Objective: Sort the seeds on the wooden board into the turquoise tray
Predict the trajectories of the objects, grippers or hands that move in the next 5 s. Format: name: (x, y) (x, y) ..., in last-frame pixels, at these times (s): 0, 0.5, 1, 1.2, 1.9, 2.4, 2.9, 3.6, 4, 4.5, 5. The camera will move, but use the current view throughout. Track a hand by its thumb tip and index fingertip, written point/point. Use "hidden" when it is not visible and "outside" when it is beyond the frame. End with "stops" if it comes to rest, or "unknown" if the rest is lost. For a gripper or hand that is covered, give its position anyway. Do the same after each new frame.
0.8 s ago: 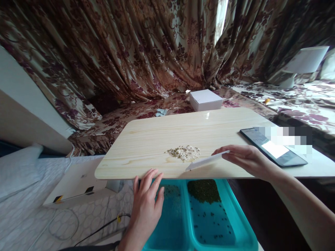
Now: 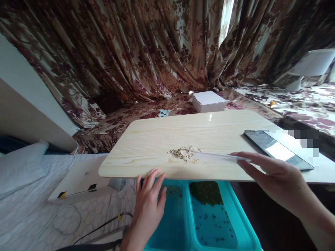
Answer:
white paper card: (221, 157) (197, 156) (204, 159) (203, 157) (204, 160) (200, 162) (199, 165) (197, 165) (199, 164) (203, 163) (204, 162)
right hand: (238, 161)/(229, 157) (211, 161)/(203, 156) (218, 167)/(210, 159) (216, 165)/(208, 158) (221, 167)/(212, 161) (218, 167)/(205, 162) (217, 168)/(203, 165) (215, 166)/(203, 164) (217, 165)/(207, 162) (217, 163)/(212, 160) (217, 159)/(212, 158)

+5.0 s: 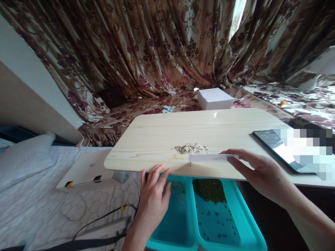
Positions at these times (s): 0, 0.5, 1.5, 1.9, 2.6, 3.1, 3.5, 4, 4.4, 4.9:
white paper card: (212, 159) (199, 157) (195, 174) (222, 171) (230, 157) (209, 172) (188, 187) (216, 154) (220, 160) (225, 162)
left hand: (165, 181)/(171, 170) (161, 179)/(167, 169) (159, 178)/(164, 169) (164, 179)/(170, 169) (164, 180)/(170, 169) (163, 179)/(168, 169) (153, 177)/(158, 166) (165, 180)/(171, 169) stops
right hand: (227, 157)/(221, 156) (212, 151)/(207, 150) (205, 158)/(201, 159) (241, 162)/(234, 160) (248, 168)/(240, 161) (227, 186)/(220, 175) (208, 201)/(197, 187) (232, 166)/(224, 156) (236, 169)/(230, 161) (241, 170)/(233, 162)

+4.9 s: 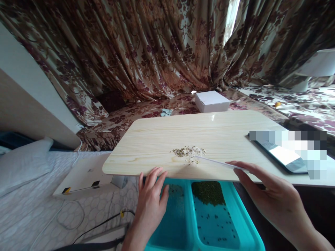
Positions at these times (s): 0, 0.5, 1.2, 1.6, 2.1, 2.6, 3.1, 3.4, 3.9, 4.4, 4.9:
white paper card: (220, 164) (221, 166) (223, 167) (220, 165) (226, 172) (205, 166) (205, 163) (176, 169) (179, 182) (224, 161) (212, 165)
left hand: (162, 184)/(168, 173) (163, 184)/(168, 173) (163, 184)/(168, 173) (163, 183)/(168, 173) (163, 184)/(168, 173) (162, 184)/(168, 173) (162, 184)/(168, 173) (155, 182)/(160, 174) (151, 180)/(157, 171) (161, 183)/(167, 172) (161, 183)/(167, 173)
right hand: (235, 171)/(228, 164) (239, 173)/(232, 167) (240, 170)/(235, 166) (236, 167)/(231, 163) (241, 167)/(234, 166) (218, 164)/(209, 162) (216, 161)/(208, 160) (190, 158)/(184, 158) (191, 168)/(186, 168) (241, 165)/(236, 161) (231, 172)/(224, 167)

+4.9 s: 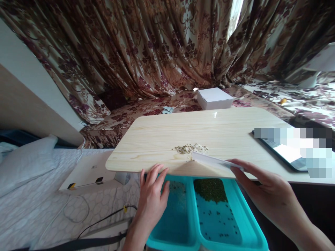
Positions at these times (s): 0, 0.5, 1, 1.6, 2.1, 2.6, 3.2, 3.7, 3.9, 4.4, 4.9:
white paper card: (216, 162) (216, 164) (217, 170) (212, 169) (206, 170) (232, 176) (216, 170) (188, 189) (206, 170) (199, 167) (201, 166)
left hand: (164, 180)/(169, 170) (164, 180)/(169, 170) (164, 180)/(169, 170) (164, 180)/(169, 169) (163, 180)/(169, 169) (164, 180)/(169, 169) (163, 180)/(169, 169) (154, 178)/(159, 167) (157, 178)/(162, 167) stops
right hand: (235, 170)/(228, 164) (234, 170)/(226, 164) (238, 176)/(226, 170) (230, 186)/(210, 180) (210, 182)/(203, 187) (257, 205)/(230, 193) (233, 188)/(229, 172) (211, 205)/(200, 188) (222, 190)/(215, 175) (219, 180)/(210, 167) (217, 178)/(207, 167)

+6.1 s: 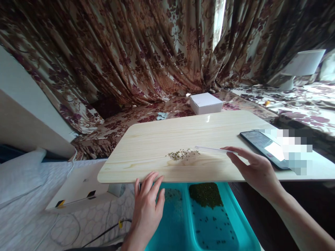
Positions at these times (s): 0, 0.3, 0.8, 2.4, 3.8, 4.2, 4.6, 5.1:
white paper card: (215, 151) (214, 153) (220, 157) (224, 163) (228, 171) (221, 171) (239, 146) (223, 147)
right hand: (228, 153)/(222, 150) (228, 156)/(222, 152) (236, 159)/(228, 156) (234, 156)/(234, 152) (241, 164)/(240, 157) (232, 164)/(231, 158) (249, 148)/(249, 139) (242, 153)/(239, 140)

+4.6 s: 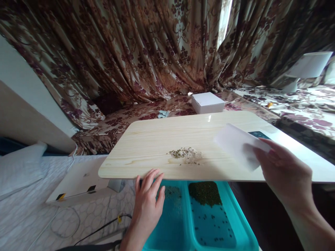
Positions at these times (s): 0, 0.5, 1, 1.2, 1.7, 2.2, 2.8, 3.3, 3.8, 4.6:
white paper card: (241, 146) (224, 146) (224, 146) (223, 145) (221, 145) (218, 143) (232, 153) (226, 166) stops
left hand: (159, 186)/(165, 175) (159, 185)/(165, 174) (160, 186)/(165, 175) (160, 186)/(165, 175) (159, 185)/(165, 175) (159, 185)/(165, 175) (159, 185)/(165, 175) (156, 180)/(159, 170) (164, 168)/(169, 163) (182, 171)/(186, 162)
right hand: (251, 148)/(251, 139) (243, 153)/(241, 141) (243, 157)/(238, 147) (219, 154)/(223, 147) (218, 155)/(221, 148) (212, 154)/(212, 147) (237, 154)/(233, 148) (230, 163)/(229, 154) (225, 162)/(225, 153) (229, 165)/(228, 154)

